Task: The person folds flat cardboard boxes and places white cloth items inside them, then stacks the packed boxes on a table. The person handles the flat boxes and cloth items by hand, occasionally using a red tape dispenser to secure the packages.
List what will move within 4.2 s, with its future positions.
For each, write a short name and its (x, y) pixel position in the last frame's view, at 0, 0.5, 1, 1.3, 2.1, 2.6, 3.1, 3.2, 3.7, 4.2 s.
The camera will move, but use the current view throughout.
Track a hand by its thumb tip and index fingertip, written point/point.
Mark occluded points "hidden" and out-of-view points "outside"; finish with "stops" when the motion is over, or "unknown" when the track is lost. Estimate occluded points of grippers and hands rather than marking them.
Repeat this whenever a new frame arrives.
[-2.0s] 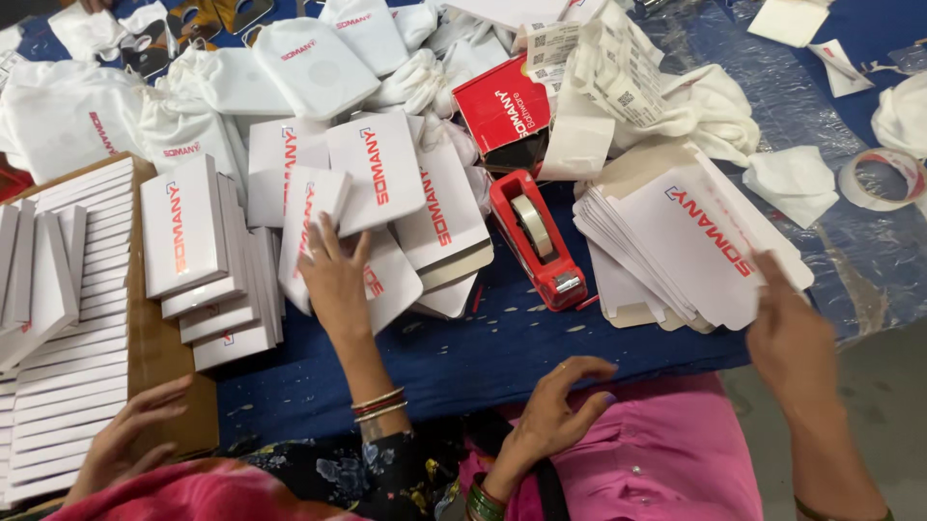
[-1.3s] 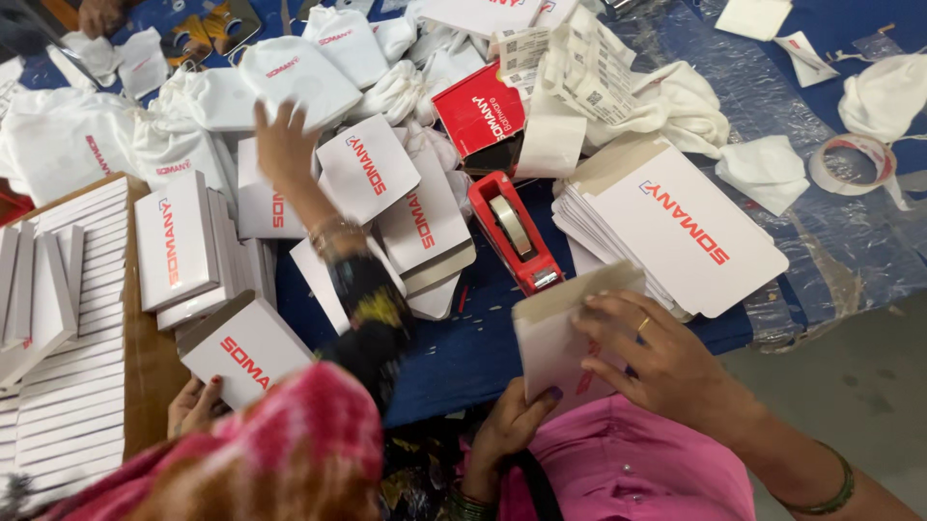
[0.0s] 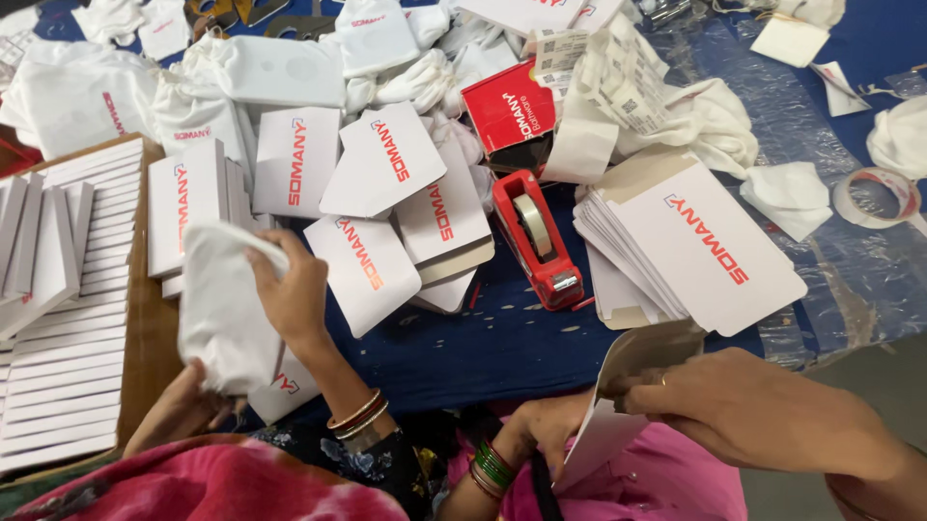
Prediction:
white SOMANY cardboard box: (616, 402) (603, 376) (597, 346) (593, 351) (589, 299) (561, 365) (580, 386) (577, 382) (562, 395) (570, 404)
left hand: (577, 458)/(632, 380) (557, 384)/(571, 316) (581, 387)/(548, 314) (568, 366)/(563, 335) (550, 381)/(537, 336) (520, 366)/(504, 330) (536, 383)/(516, 347) (531, 380)/(515, 360) (521, 368)/(518, 357) (540, 384)/(535, 368)
right hand: (655, 415)/(631, 408) (657, 336)/(603, 303) (625, 355)/(605, 311) (612, 359)/(609, 305) (599, 359)/(607, 334) (584, 385)/(599, 336) (620, 358)/(635, 330) (618, 351)/(630, 328) (611, 365)/(613, 350) (620, 377)/(618, 357)

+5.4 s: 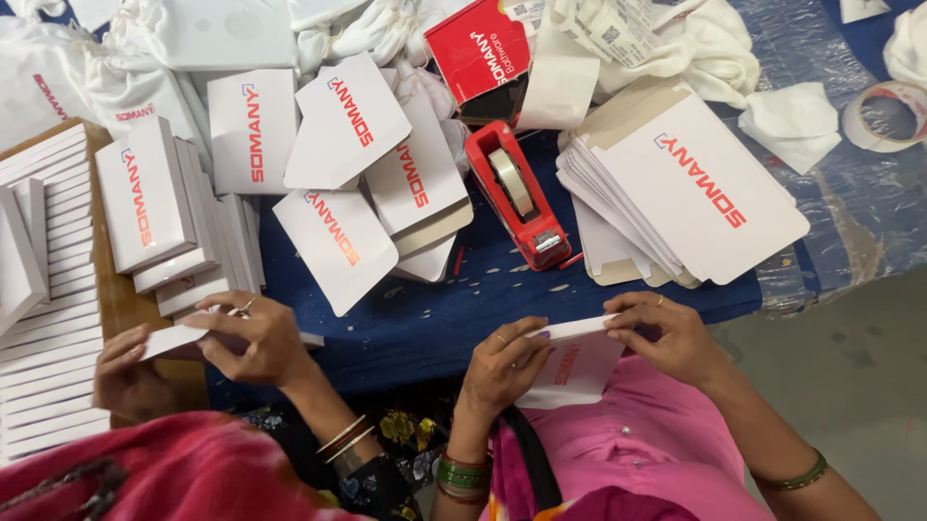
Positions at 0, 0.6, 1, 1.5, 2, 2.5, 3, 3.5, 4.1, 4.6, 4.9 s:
white SOMANY cardboard box: (569, 363) (561, 360) (541, 365) (512, 362) (503, 355) (531, 352) (561, 314) (566, 316) (542, 311) (570, 319) (373, 67)
left hand: (547, 348)/(543, 335) (516, 376)/(506, 378) (493, 391)/(486, 392) (464, 392)/(447, 398) (460, 397)/(449, 404) (493, 385)/(480, 391) (554, 368)/(553, 372) (579, 381)/(569, 385) (531, 353)/(507, 314) (500, 379)/(466, 314) (478, 357)/(429, 320)
right hand: (616, 334)/(610, 322) (623, 262)/(607, 247) (538, 216)/(550, 182) (576, 263)/(582, 246) (569, 267)/(563, 274) (632, 291)/(619, 295) (595, 352)/(591, 339) (590, 335)/(624, 275) (544, 320)/(574, 228) (584, 315)/(584, 275) (433, 83)/(464, 5)

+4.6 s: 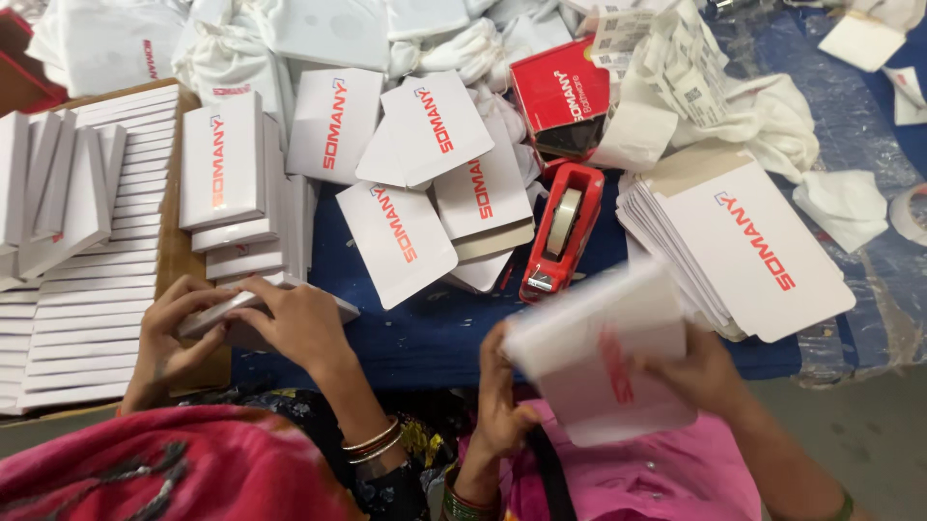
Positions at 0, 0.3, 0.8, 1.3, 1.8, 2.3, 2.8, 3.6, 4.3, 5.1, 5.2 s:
white SOMANY cardboard box: (605, 355) (470, 82) (432, 91) stops
white SOMANY cardboard box: (750, 243) (750, 243) (789, 282) (677, 314) (694, 397) (724, 396) (710, 334) (675, 366) (667, 322) (657, 376) (656, 373)
left hand: (543, 397)/(519, 327) (521, 373)/(478, 326) (573, 392)/(566, 357) (620, 365)/(627, 317) (603, 396)/(661, 373) (633, 421)/(713, 391) (659, 359)/(649, 310) (632, 382)/(632, 370) (608, 386)/(604, 344) (583, 367)/(577, 326) (588, 364)/(583, 326)
right hand: (631, 351)/(634, 313) (544, 105)/(586, 40) (712, 318)/(763, 266) (654, 414)/(666, 340) (693, 393)/(712, 327) (776, 448)/(754, 387) (754, 379)/(707, 315) (688, 409)/(680, 339) (670, 384)/(672, 359) (669, 376)/(690, 329) (673, 379)/(715, 327)

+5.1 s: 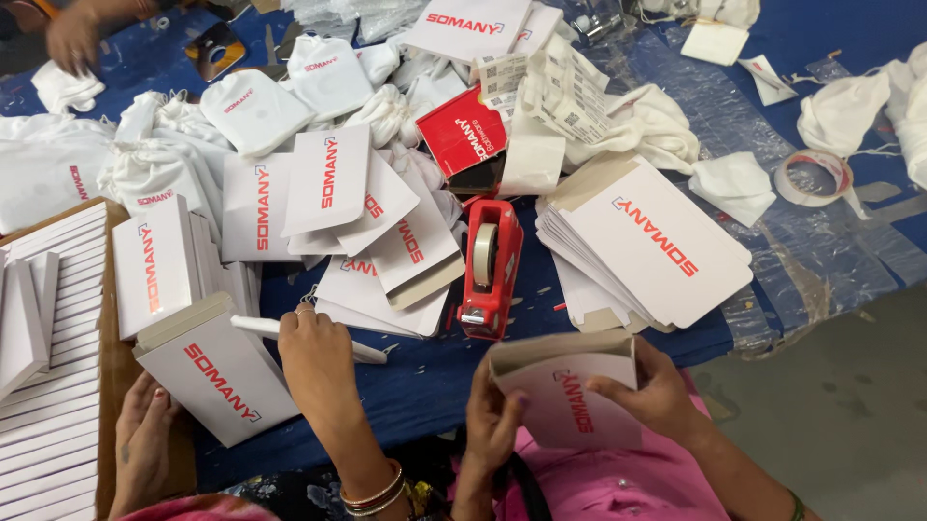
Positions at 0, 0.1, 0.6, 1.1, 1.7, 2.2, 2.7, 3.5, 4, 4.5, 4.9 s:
white SOMANY cardboard box: (568, 391) (565, 388) (588, 399) (593, 383) (591, 393) (589, 402) (597, 398) (619, 412) (625, 409) stops
left hand: (516, 395)/(502, 358) (519, 391)/(508, 356) (548, 406)/(538, 377) (542, 386)/(537, 361) (540, 383)/(537, 359) (540, 385)/(536, 368) (540, 377)/(524, 342) (572, 387)/(578, 366) (583, 373)/(586, 364) (589, 376)/(599, 351) (596, 398)/(587, 380)
right hand: (591, 386)/(601, 337) (594, 388)/(619, 330) (614, 392)/(642, 351) (628, 379)/(654, 334) (632, 378)/(647, 338) (636, 377)/(638, 348) (662, 365)/(657, 335) (668, 376)/(658, 356) (680, 364)/(667, 358) (695, 377)/(678, 364) (669, 386)/(665, 369)

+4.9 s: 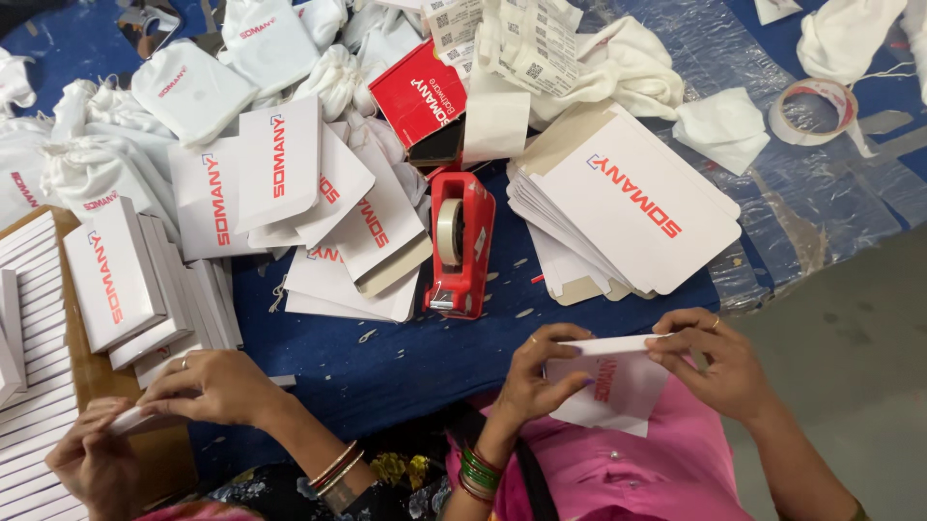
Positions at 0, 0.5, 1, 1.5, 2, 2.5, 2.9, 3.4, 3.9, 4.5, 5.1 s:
white SOMANY cardboard box: (608, 381) (514, 459) (509, 420) (515, 413) (513, 416) (522, 414) (583, 344) (598, 332) (585, 336) (574, 331) (547, 315)
left hand: (578, 380)/(567, 364) (477, 495)/(459, 503) (470, 466)/(454, 471) (469, 448)/(453, 453) (470, 448)/(450, 454) (479, 448)/(457, 457) (551, 391)/(530, 394) (595, 389)/(593, 394) (584, 377)/(586, 368) (555, 375)/(551, 319) (474, 389)/(434, 344)
right hand: (654, 357)/(650, 340) (448, 338)/(465, 286) (546, 244)/(531, 226) (504, 242)/(513, 245) (549, 273)/(549, 283) (553, 318)/(543, 322) (611, 402)/(605, 396) (623, 359)/(613, 341) (590, 349)/(633, 246) (571, 348)/(613, 237) (572, 327)/(564, 287)

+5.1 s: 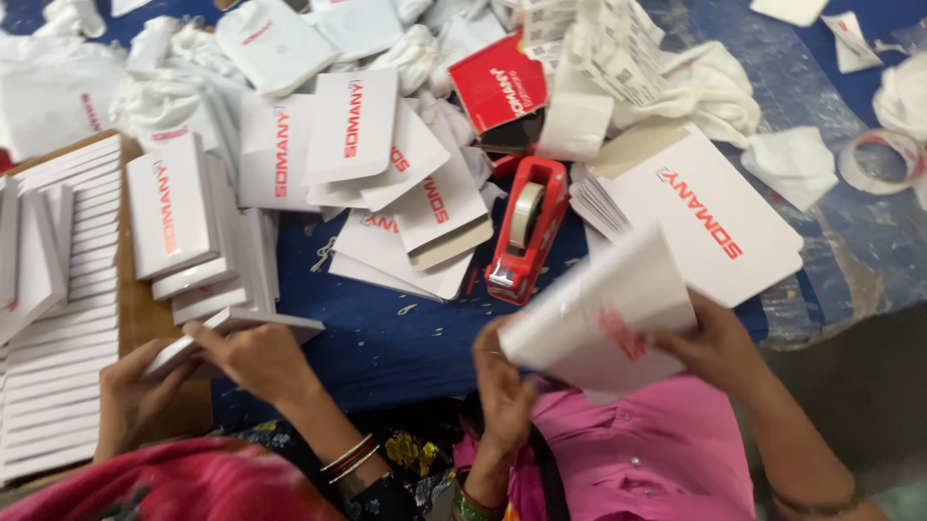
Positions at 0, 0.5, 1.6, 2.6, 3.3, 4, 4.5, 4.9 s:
white SOMANY cardboard box: (604, 321) (380, 121) stops
white SOMANY cardboard box: (697, 214) (697, 214) (725, 211) (621, 298) (707, 384) (691, 357) (685, 406) (694, 411)
left hand: (539, 373)/(505, 323) (516, 386)/(505, 355) (677, 427)/(694, 407) (585, 333)/(589, 301) (648, 404)/(634, 291) (637, 365)/(635, 329) (586, 454)/(680, 409) (594, 454)/(688, 423)
right hand: (642, 334)/(639, 293) (545, 290)/(540, 258) (678, 264)/(711, 212) (716, 340)/(728, 289) (777, 401)/(760, 388) (705, 356)/(718, 325) (713, 435)/(702, 418) (730, 451)/(720, 435)

